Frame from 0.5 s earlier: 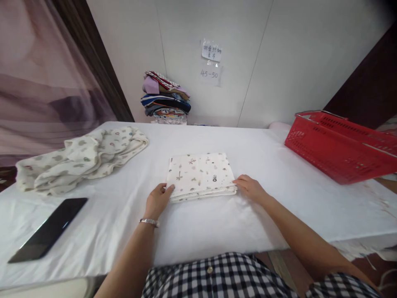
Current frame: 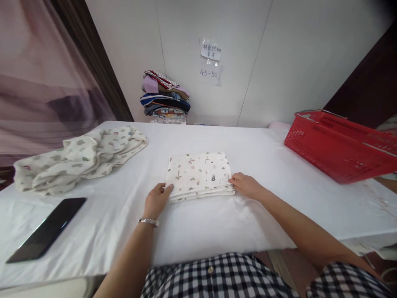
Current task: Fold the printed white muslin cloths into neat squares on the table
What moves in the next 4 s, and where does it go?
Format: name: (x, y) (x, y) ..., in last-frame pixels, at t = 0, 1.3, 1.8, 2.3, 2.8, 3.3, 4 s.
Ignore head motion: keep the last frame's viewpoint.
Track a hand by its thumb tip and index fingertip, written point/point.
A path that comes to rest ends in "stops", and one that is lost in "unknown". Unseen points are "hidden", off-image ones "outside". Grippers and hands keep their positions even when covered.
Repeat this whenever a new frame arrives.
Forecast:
left hand: (172, 185)/(167, 187) (172, 186)/(167, 186) (172, 185)/(168, 187) (172, 186)/(167, 186) (171, 186)/(168, 186) (170, 187)/(166, 185) (185, 197)/(185, 189)

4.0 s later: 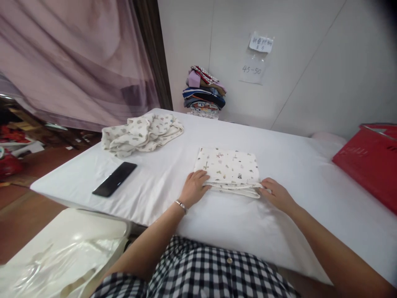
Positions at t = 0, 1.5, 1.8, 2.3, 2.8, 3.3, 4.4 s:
left hand: (209, 185)/(210, 178) (215, 175)/(212, 165) (216, 176)/(211, 164) (215, 177)/(210, 164) (222, 164)/(214, 155) (223, 164)/(215, 155) unknown
right hand: (261, 188)/(258, 190) (256, 200)/(253, 194) (240, 170)/(241, 159) (232, 164)/(240, 157) (232, 164)/(240, 158) (235, 160)/(243, 155) (228, 171)/(234, 163)

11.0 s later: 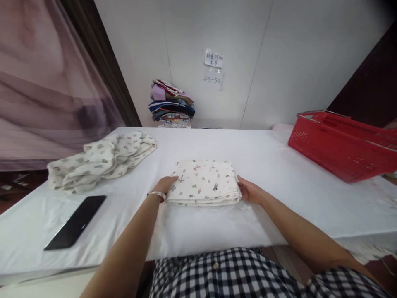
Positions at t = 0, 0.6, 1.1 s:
white muslin cloth with small animal prints: (204, 182) (205, 183) (210, 177)
left hand: (178, 177)/(177, 180) (180, 178)/(177, 178) (211, 179)/(207, 169)
right hand: (236, 177)/(230, 185) (231, 181)/(228, 180) (222, 180)/(219, 177)

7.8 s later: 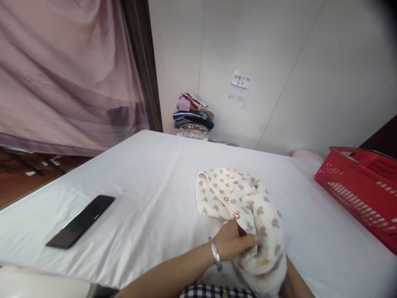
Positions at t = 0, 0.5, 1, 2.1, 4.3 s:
white muslin cloth with gray mushroom prints: (247, 215) (255, 220) (225, 219) (225, 218) (234, 188)
left hand: (258, 237)/(256, 225) (202, 175)/(204, 175) unknown

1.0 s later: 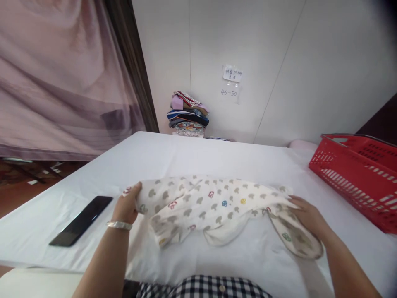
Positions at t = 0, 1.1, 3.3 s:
white muslin cloth with gray mushroom prints: (220, 211) (217, 209) (228, 181)
right hand: (290, 206)/(287, 200) (291, 210)/(289, 200) (271, 136)/(281, 130)

